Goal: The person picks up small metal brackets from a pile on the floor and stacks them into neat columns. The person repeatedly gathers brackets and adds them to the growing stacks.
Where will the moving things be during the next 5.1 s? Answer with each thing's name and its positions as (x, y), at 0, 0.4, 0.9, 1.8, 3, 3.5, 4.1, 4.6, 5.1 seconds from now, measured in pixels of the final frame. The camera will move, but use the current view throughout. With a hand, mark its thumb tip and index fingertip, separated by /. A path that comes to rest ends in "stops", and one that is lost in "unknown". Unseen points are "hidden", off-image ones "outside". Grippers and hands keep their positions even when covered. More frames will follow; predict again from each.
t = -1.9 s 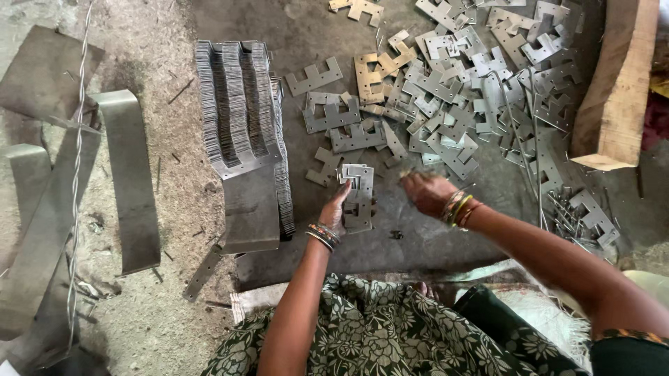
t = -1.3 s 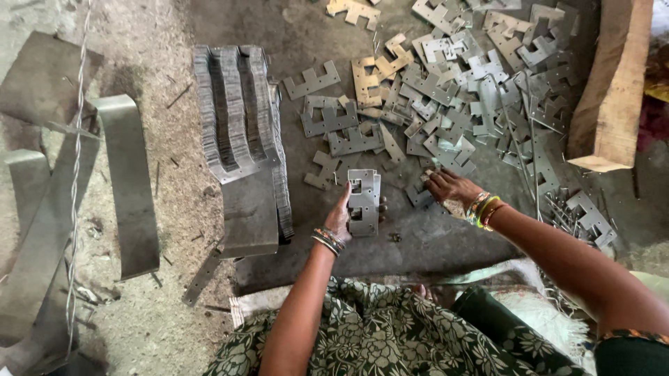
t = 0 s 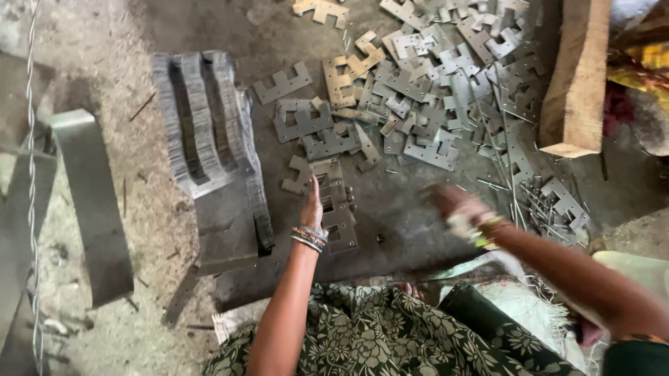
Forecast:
stack of metal brackets: (334, 205) (333, 205) (337, 205) (342, 206) (351, 213) (350, 210) (356, 208) stops
grey notched metal bracket: (431, 153) (431, 153) (422, 166) (397, 201) hidden hidden hidden hidden hidden
left hand: (309, 178)/(312, 182) (307, 178)/(311, 183) (311, 178)/(343, 187) (329, 179)/(353, 186) (318, 188)/(323, 183) (325, 186)/(360, 194) (335, 187)/(364, 195) (351, 201)/(365, 202) (355, 197)/(359, 197)
right hand: (439, 210)/(431, 200) (415, 195)/(408, 190) (409, 157)/(433, 142) (397, 184)/(411, 159) (398, 172)/(397, 148) (407, 174)/(389, 151) (411, 177)/(389, 160) (426, 140)/(416, 123) (411, 145)/(414, 133)

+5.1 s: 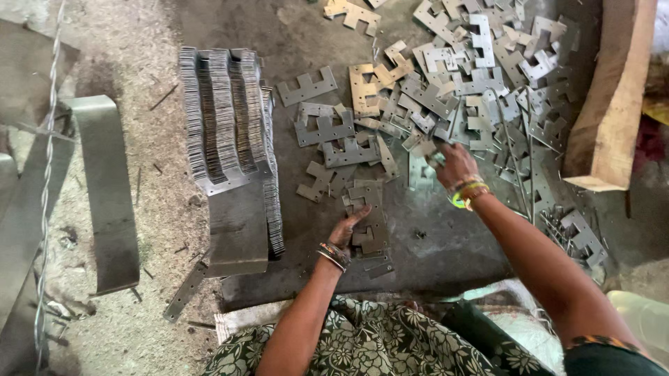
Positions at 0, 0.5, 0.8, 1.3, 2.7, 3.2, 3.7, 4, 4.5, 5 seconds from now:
stack of metal brackets: (368, 217) (369, 215) (370, 223) (362, 214) (357, 219) (331, 213) (344, 214) (345, 213) (345, 215) (336, 218)
grey notched metal bracket: (421, 167) (431, 195) (384, 204) hidden hidden hidden hidden hidden hidden hidden
grey notched metal bracket: hidden hidden hidden hidden hidden (394, 162) (404, 166) (410, 172) stops
left hand: (366, 207)/(370, 206) (363, 199)/(383, 203) (350, 192)/(382, 199) (352, 196)/(369, 198) (338, 195)/(354, 189) (324, 210)/(332, 204) (328, 204)/(345, 199) (341, 204)/(352, 204) (345, 212)/(353, 211) (321, 208)/(336, 204)
right hand: (428, 159)/(433, 147) (431, 192)/(444, 168) (422, 202)/(423, 177) (420, 189)/(431, 183) (394, 168)/(380, 145) (391, 183)/(370, 160) (406, 181)/(409, 155) (372, 206)/(369, 194) (406, 216)/(397, 208) (405, 185)/(404, 162)

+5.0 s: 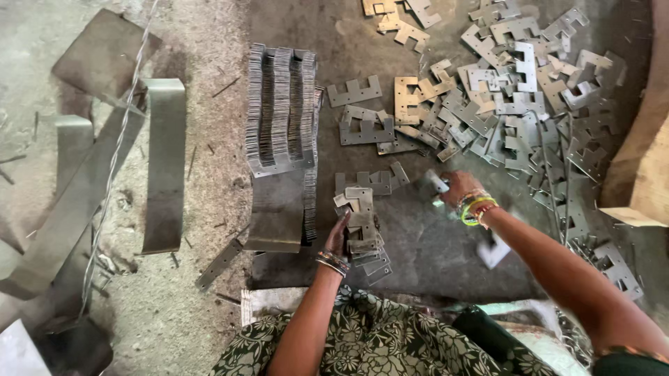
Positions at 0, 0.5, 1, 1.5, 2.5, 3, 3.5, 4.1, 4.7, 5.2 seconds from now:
stack of metal brackets: (362, 222) (358, 223) (364, 220) (352, 217) (402, 209) (388, 213) (404, 209) (400, 222) (326, 193) (284, 197)
left hand: (348, 210)/(363, 209) (339, 208)/(358, 205) (339, 199)/(363, 198) (337, 209)/(350, 205) (388, 227)/(387, 211) (378, 199)/(370, 191) (372, 178)/(380, 164) (382, 200)/(379, 180) (348, 240)/(341, 237) (312, 260)/(293, 230)
right hand: (433, 198)/(434, 176) (376, 193)/(353, 165) (415, 196)/(399, 178) (394, 181)/(385, 161) (427, 236)/(437, 186) (404, 231)/(410, 197) (417, 230)/(430, 192) (415, 240)/(415, 207) (340, 205)/(347, 182) (300, 203)/(278, 178)

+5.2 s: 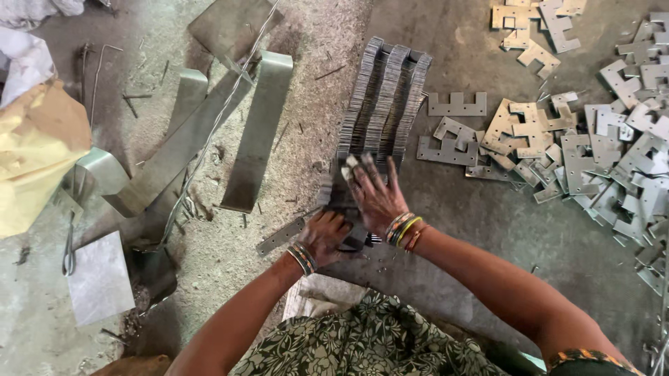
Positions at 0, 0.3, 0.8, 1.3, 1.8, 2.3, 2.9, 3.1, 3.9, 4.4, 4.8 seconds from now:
stack of metal brackets: (355, 193) (365, 167) (369, 160) (364, 163) stops
grey notched metal bracket: (457, 104) (457, 104) (457, 104) (457, 104) (460, 140) hidden hidden hidden hidden hidden hidden
grey notched metal bracket: (447, 153) (447, 153) (447, 153) (441, 146) (446, 176) hidden hidden hidden hidden hidden hidden
grey notched metal bracket: hidden hidden hidden hidden hidden hidden (571, 349) (571, 349) (571, 349) (554, 346) (563, 307)
left hand: (361, 261)/(349, 226) (363, 259)/(345, 223) (331, 144)/(336, 144) (453, 196)/(459, 183) (614, 285)/(666, 259) (616, 271)/outside (469, 221)/(471, 196) (460, 242)/(456, 221) (505, 363)/(508, 335) (486, 336)/(486, 323) (421, 226)/(439, 217)
right hand: (366, 202)/(352, 172) (367, 180)/(360, 135) (360, 184)/(404, 137) (428, 147)/(436, 107) (435, 169)/(451, 131) (495, 138)/(521, 106) (515, 235)/(524, 197) (571, 300)/(579, 267) outside (546, 357)/(578, 342) (567, 326)/(583, 317)

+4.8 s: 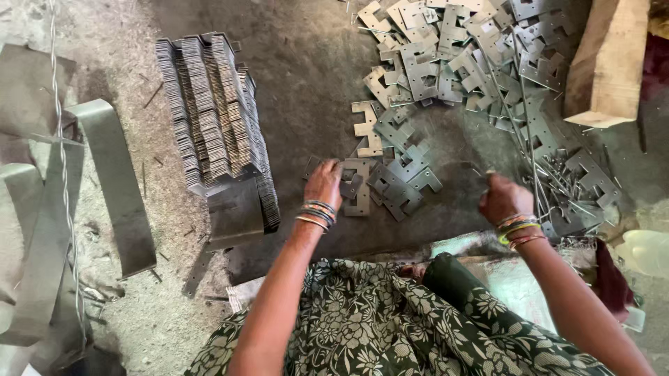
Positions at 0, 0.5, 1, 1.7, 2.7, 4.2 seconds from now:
grey notched metal bracket: (473, 180) (417, 176) hidden hidden hidden hidden
left hand: (333, 180)/(342, 164) (352, 185)/(345, 180) (355, 186)/(351, 176) (366, 190)/(356, 172) (350, 176)/(340, 171) (316, 168)/(343, 161)
right hand: (483, 193)/(492, 179) (438, 187)/(433, 174) (397, 198)/(404, 176) (407, 185)/(405, 165) (401, 179)/(406, 162) (396, 173)/(417, 140)

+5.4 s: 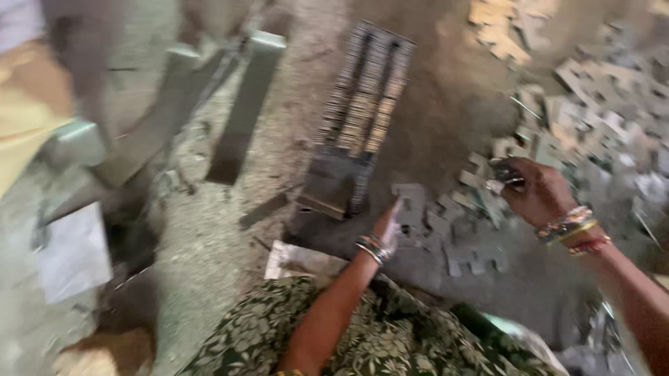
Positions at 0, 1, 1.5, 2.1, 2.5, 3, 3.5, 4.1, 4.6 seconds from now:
stack of metal brackets: (409, 214) (421, 233) (416, 234) (413, 235) (417, 245) (406, 237) (396, 246) (402, 234) (393, 236)
grey notched metal bracket: (474, 259) (474, 259) (474, 259) (474, 259) (467, 274) (510, 246) hidden hidden hidden
grey notched metal bracket: hidden hidden hidden (450, 218) (450, 218) (450, 218) (439, 219) (437, 210) hidden
left hand: (402, 191)/(414, 190) (414, 210)/(431, 219) (404, 208)/(427, 221) (402, 203)/(427, 221) (401, 211)/(418, 228) (404, 212)/(422, 231) (385, 206)/(402, 222) (390, 195)/(416, 213) (390, 202)/(409, 225)
right hand: (500, 185)/(497, 163) (486, 243)/(483, 226) (496, 217)/(500, 205) (490, 257)/(467, 242) (478, 272)/(464, 249) (508, 260)/(508, 250) (431, 233)/(458, 205) (453, 229)/(457, 219) (501, 187)/(520, 177)

